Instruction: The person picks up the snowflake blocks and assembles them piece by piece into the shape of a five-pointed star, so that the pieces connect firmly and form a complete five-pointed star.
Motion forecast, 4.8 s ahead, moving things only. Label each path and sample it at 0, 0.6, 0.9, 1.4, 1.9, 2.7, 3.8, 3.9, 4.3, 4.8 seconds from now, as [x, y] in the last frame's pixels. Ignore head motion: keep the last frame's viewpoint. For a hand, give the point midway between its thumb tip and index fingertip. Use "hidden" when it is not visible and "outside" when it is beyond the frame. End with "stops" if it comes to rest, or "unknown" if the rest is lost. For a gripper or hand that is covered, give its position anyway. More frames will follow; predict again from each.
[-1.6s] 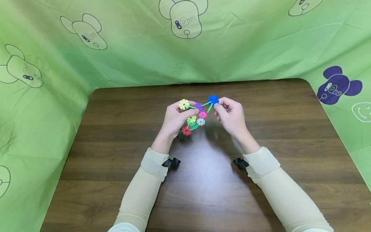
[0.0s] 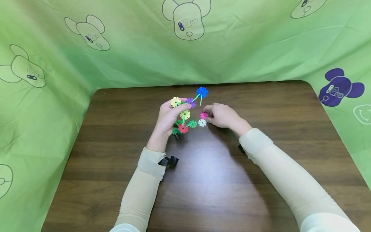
multicolored snowflake block assembly: [186, 111] [186, 112] [188, 111] [189, 111] [192, 111] [198, 116] [195, 120] [194, 119] [181, 113] [157, 108]
blue snowflake block with green connectors: [202, 93] [202, 94] [203, 93] [202, 91] [203, 91] [198, 93] [193, 99] [192, 98] [177, 92] [151, 88]
pink snowflake block: [204, 116] [206, 116] [207, 116] [206, 110] [206, 108] [207, 107] [202, 111] [201, 110] [188, 104] [163, 98]
left hand: [200, 103] [201, 104] [202, 104] [202, 104] [204, 104] [210, 104] [208, 103] [206, 102] [191, 97] [166, 93]
right hand: [214, 116] [215, 117] [215, 116] [215, 109] [217, 107] [217, 105] [213, 110] [212, 108] [206, 101] [194, 123]

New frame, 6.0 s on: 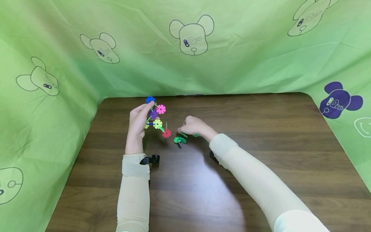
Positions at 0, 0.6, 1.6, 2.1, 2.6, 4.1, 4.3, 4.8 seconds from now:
multicolored snowflake block assembly: [156, 119] [173, 120] [190, 123] [192, 125] [191, 122] [190, 120] [191, 120] [194, 118]
blue snowflake block with green connectors: [151, 101] [167, 102] [183, 106] [185, 106] [182, 105] stops
pink snowflake block: [161, 110] [178, 111] [194, 112] [196, 114] [194, 113] [191, 110] [192, 109] [195, 108]
brown snowflake block with green connectors: [181, 133] [196, 120] [209, 109] [210, 110] [207, 110] [205, 105] [206, 105] [207, 103]
white snowflake block: [206, 133] [206, 133] [206, 133] [206, 133] [206, 133] [208, 123] [210, 117] [205, 118]
left hand: [165, 104] [182, 105] [201, 112] [203, 112] [200, 112] [196, 108] [198, 108] [199, 108]
right hand: [193, 131] [207, 118] [220, 113] [220, 114] [217, 115] [220, 124] [221, 119] [217, 118]

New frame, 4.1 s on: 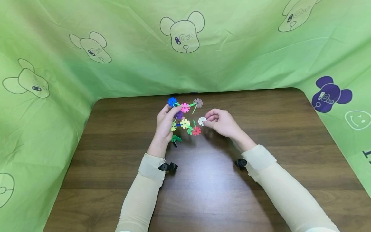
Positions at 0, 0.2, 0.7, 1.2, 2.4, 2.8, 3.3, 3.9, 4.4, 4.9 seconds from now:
multicolored snowflake block assembly: [184, 118] [185, 118] [187, 116] [190, 117] [193, 127] [193, 127] [172, 119] [155, 117] stops
blue snowflake block with green connectors: [172, 102] [173, 102] [175, 102] [175, 106] [180, 133] [179, 134] [158, 127] [142, 125] stops
pink snowflake block: [185, 108] [186, 107] [188, 106] [190, 106] [191, 121] [190, 121] [166, 114] [146, 113] stops
brown snowflake block with green connectors: [198, 103] [199, 102] [200, 100] [200, 97] [189, 109] [188, 108] [162, 101] [140, 101] stops
white snowflake block: [202, 121] [204, 115] [198, 116] [201, 112] [198, 119] [197, 118] [173, 108] [153, 106] stops
left hand: [190, 106] [191, 106] [193, 106] [195, 106] [202, 113] [201, 113] [176, 105] [154, 105] stops
right hand: [214, 121] [215, 116] [210, 116] [212, 112] [210, 119] [209, 117] [208, 110] [191, 132] [186, 138] [187, 138]

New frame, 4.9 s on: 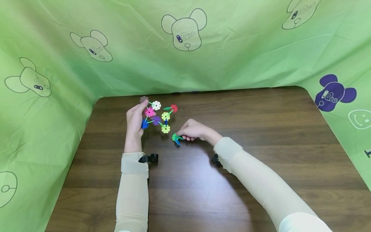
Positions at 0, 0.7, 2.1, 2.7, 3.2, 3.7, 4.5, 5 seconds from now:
multicolored snowflake block assembly: [158, 117] [183, 121] [198, 126] [200, 128] [200, 128] [200, 129] [201, 131] [182, 115]
blue snowflake block with green connectors: [145, 124] [168, 128] [185, 134] [186, 136] [187, 137] [187, 138] [186, 141] [170, 130]
pink snowflake block: [150, 112] [175, 116] [193, 123] [194, 125] [195, 126] [196, 127] [195, 129] [174, 117]
brown snowflake block with green connectors: [144, 100] [172, 102] [187, 107] [189, 109] [190, 110] [190, 111] [189, 114] [165, 104]
white snowflake block: [156, 106] [183, 111] [200, 114] [201, 116] [202, 117] [202, 118] [202, 119] [179, 106]
green snowflake block with blue and green connectors: [176, 138] [209, 106] [216, 109] [218, 113] [219, 115] [220, 116] [217, 115] [192, 99]
left hand: [159, 104] [186, 105] [208, 112] [209, 114] [210, 115] [211, 116] [211, 119] [188, 106]
right hand: [189, 137] [220, 109] [226, 113] [228, 118] [229, 119] [229, 120] [227, 120] [221, 112]

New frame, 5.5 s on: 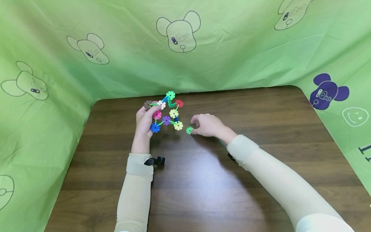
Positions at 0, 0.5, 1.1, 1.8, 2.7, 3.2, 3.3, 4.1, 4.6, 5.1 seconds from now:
multicolored snowflake block assembly: [166, 113] [167, 112] [178, 115] [195, 118] [195, 119] [197, 121] [198, 121] [202, 132] [200, 133] [201, 129]
blue snowflake block with green connectors: [155, 128] [158, 128] [170, 130] [187, 135] [199, 136] [204, 138] [204, 138] [197, 152] [192, 153] [194, 149]
pink snowflake block: [157, 115] [159, 115] [170, 117] [186, 120] [192, 126] [196, 130] [196, 130] [192, 138] stops
brown snowflake block with green connectors: [148, 104] [149, 105] [161, 108] [176, 111] [183, 125] [187, 130] [188, 130] hidden hidden hidden
white snowflake block: [161, 104] [162, 104] [174, 106] [190, 110] [190, 117] [192, 122] [193, 123] [190, 124] stops
green snowflake block with blue and green connectors: [170, 96] [171, 95] [182, 97] [198, 99] [189, 103] [188, 109] [190, 111] [195, 113] [190, 112] [187, 108]
single green snowflake block: [190, 130] [191, 131] [203, 117] [203, 112] [200, 113] [200, 117] [201, 118] [204, 126] [199, 123] [199, 118]
left hand: [170, 104] [171, 104] [183, 107] [198, 110] [198, 109] [203, 113] [204, 114] [209, 124] [207, 120] [205, 115]
right hand: [201, 128] [201, 132] [213, 116] [214, 110] [212, 113] [213, 117] [213, 117] [222, 108] [216, 120] [219, 115]

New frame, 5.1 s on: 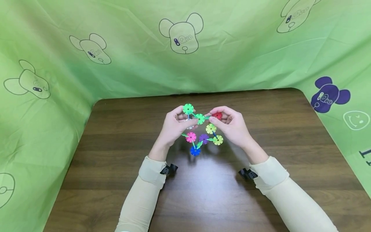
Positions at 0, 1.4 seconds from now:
multicolored snowflake block assembly: [202, 130] [205, 143]
blue snowflake block with green connectors: [195, 150] [194, 161]
pink snowflake block: [191, 137] [194, 147]
white snowflake block: [190, 125] [196, 136]
green snowflake block with blue and green connectors: [188, 110] [199, 122]
single green snowflake block: [200, 119] [207, 132]
left hand: [206, 117] [214, 130]
right hand: [220, 116] [222, 133]

